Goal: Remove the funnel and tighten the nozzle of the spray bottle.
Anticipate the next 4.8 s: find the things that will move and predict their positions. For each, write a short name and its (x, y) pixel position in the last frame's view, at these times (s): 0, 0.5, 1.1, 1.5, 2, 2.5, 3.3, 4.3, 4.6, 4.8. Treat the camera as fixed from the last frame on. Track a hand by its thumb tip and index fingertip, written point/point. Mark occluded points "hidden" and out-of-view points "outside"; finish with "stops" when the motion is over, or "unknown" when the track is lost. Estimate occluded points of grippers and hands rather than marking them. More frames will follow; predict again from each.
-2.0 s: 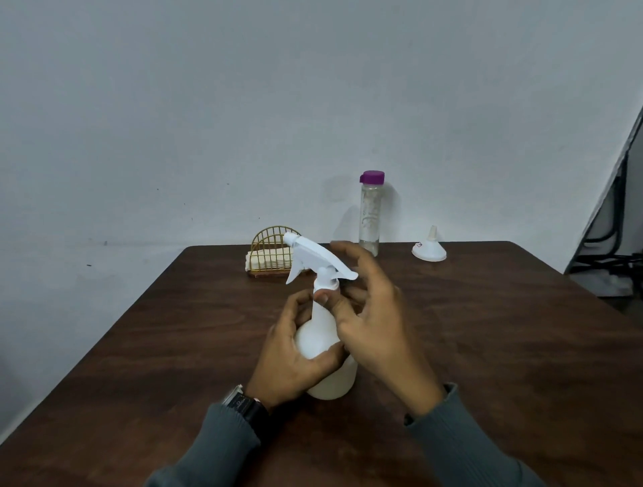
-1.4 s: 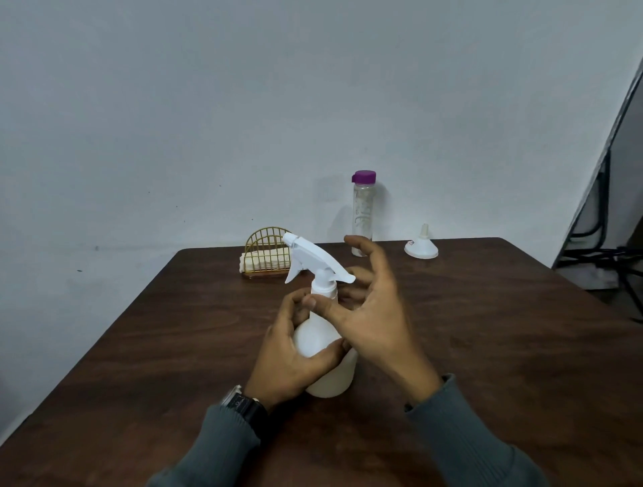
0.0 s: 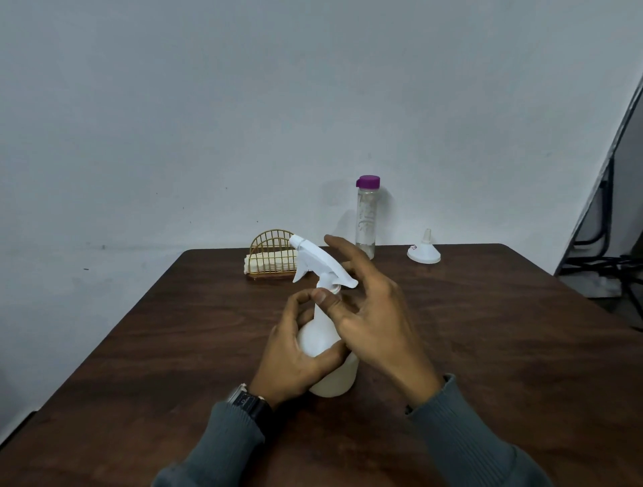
left hand: (350, 343)/(321, 291) (356, 345)/(327, 294) (345, 288)/(334, 282) (347, 297)/(296, 263) (352, 297)/(301, 263) (336, 295)/(288, 259) (353, 299)/(270, 252) (330, 296)/(283, 258) (324, 297)/(288, 260) (323, 300)/(287, 258)
right hand: (316, 292)/(326, 234) (333, 255)/(298, 237) (336, 263)/(312, 252) (340, 258)/(317, 252) (325, 223)/(320, 246) (322, 271)/(310, 264) (334, 217)/(320, 212) (324, 256)/(321, 249) (343, 246)/(326, 255) (348, 273)/(309, 270)

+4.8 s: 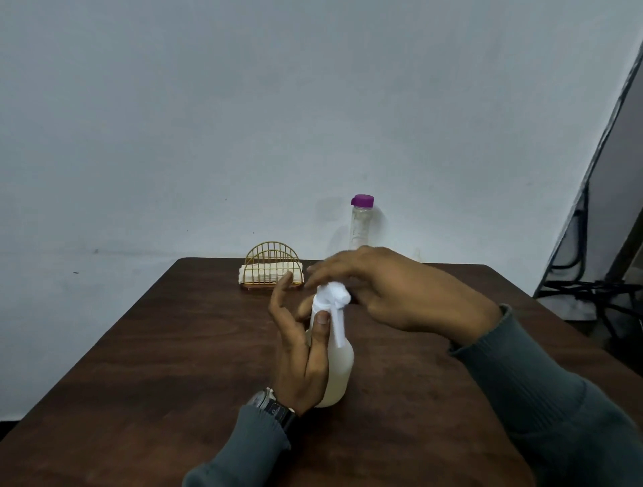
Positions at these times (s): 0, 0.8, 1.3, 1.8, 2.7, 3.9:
left hand: (320, 311)/(289, 270) (325, 311)/(293, 277) (327, 310)/(316, 292) (322, 309)/(284, 272) (326, 309)/(313, 284) (357, 349)/(346, 342)
right hand: (345, 286)/(309, 283) (346, 287)/(308, 275) (326, 244)/(301, 238) (302, 291)/(301, 256) (309, 292)/(298, 262) (337, 308)/(325, 274)

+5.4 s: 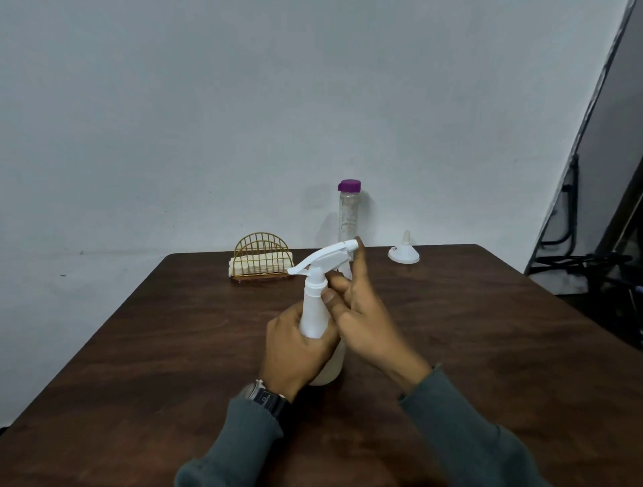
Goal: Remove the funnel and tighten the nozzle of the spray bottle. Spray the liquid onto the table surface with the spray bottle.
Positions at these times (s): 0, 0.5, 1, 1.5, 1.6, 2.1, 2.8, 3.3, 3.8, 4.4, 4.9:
white plastic spray bottle: (316, 324) (313, 332) (314, 345) (321, 333) (319, 330) (323, 330) (321, 330) (319, 331) (342, 354) (435, 364) (470, 404)
left hand: (341, 317)/(328, 325) (334, 326)/(329, 326) (326, 348)/(332, 328) (349, 325)/(328, 306) (347, 323)/(325, 305) (348, 320)/(329, 310) (346, 327)/(330, 301) (347, 328)/(327, 290) (348, 396)/(337, 302) (253, 288)/(259, 289) (220, 286)/(238, 290)
right hand: (320, 286)/(356, 236) (319, 307)/(360, 254) (317, 306)/(314, 249) (312, 301)/(319, 268) (308, 299)/(325, 265) (296, 299)/(342, 231) (304, 302)/(333, 249) (297, 299)/(344, 244) (302, 305)/(299, 291) (359, 289)/(365, 317) (374, 334)/(389, 368)

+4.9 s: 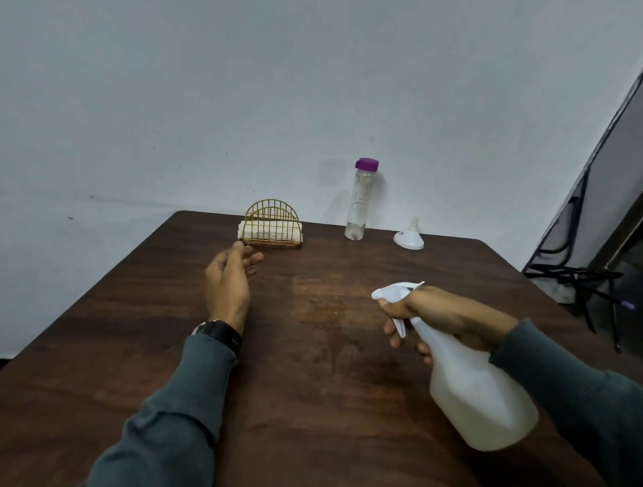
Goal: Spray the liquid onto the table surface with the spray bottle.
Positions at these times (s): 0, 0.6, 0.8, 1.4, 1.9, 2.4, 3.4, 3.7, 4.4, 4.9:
white plastic spray bottle: (462, 376) (458, 376) (458, 376) (454, 383) (454, 387) (477, 383) (509, 443) (490, 449) (540, 445) (504, 438)
left hand: (236, 243)/(253, 249) (242, 245)/(255, 249) (243, 247)/(253, 249) (245, 249)/(249, 248) stops
right hand: (380, 304)/(389, 337) (373, 306)/(399, 330) (373, 300)/(387, 334) (366, 299)/(376, 336) (364, 301)/(375, 337) (397, 292)/(412, 329) (388, 338)/(388, 350) (366, 346)/(371, 370) (428, 323)/(437, 362) (384, 327)/(410, 370)

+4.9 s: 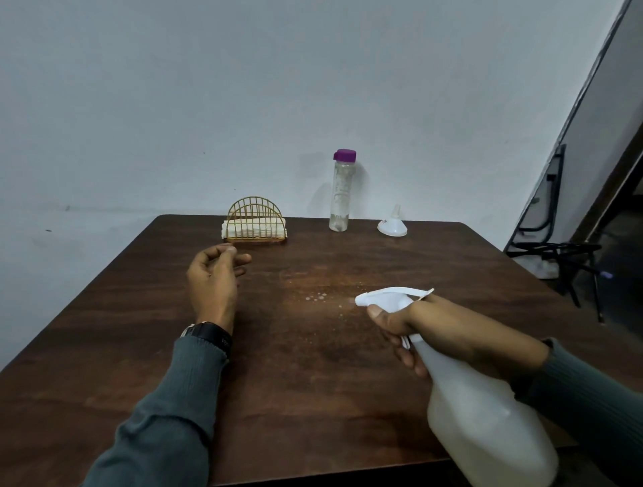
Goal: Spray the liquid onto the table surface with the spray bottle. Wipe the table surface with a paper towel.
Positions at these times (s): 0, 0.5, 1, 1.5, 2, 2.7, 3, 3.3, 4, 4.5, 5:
white plastic spray bottle: (472, 400) (448, 325) (344, 211) (310, 201) (304, 204) stops
white paper towel: hidden hidden hidden hidden hidden hidden hidden hidden hidden (240, 208) (284, 202)
left hand: (228, 250)/(232, 246) (234, 248)/(236, 243) (251, 252)/(252, 251) (252, 246)/(247, 243) (258, 245)/(237, 236) (257, 249)/(240, 237) (260, 250)/(246, 240) (259, 249)/(245, 239) (261, 249)/(248, 238) (258, 249)/(244, 237) (268, 247)/(258, 235)
right hand: (363, 310)/(390, 349) (392, 214)/(376, 232) (335, 150)/(336, 158) (301, 155)/(302, 166) (286, 183)/(314, 173) (211, 202)/(241, 216) (210, 202)/(241, 218) (209, 201)/(239, 218) (202, 207)/(234, 220) (229, 192)/(240, 198) (294, 178)/(294, 168)

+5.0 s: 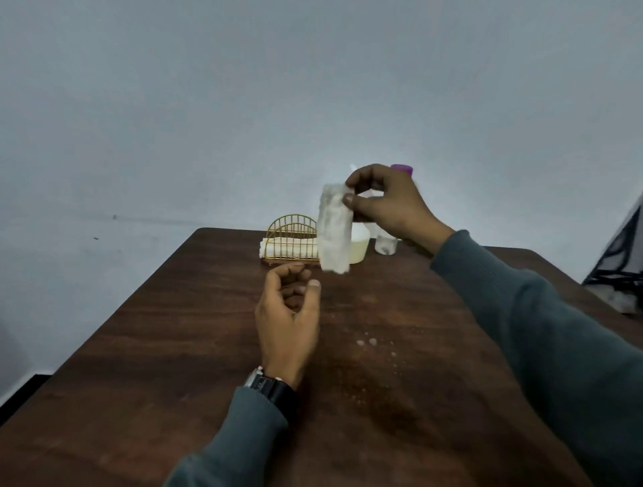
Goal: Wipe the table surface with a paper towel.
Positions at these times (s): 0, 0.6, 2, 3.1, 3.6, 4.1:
white paper towel: (335, 228) (377, 336) (366, 333) (347, 350) (312, 355) (415, 315)
left hand: (314, 281)/(304, 267) (362, 311)/(342, 289) (360, 310)/(344, 278) (267, 281)/(267, 278) (225, 275)/(227, 274) (327, 276)/(330, 274)
right hand: (347, 200)/(349, 190) (393, 281)/(393, 281) (380, 306)/(385, 291) (325, 333)/(336, 306) (249, 367)/(279, 327) (387, 308)/(384, 291)

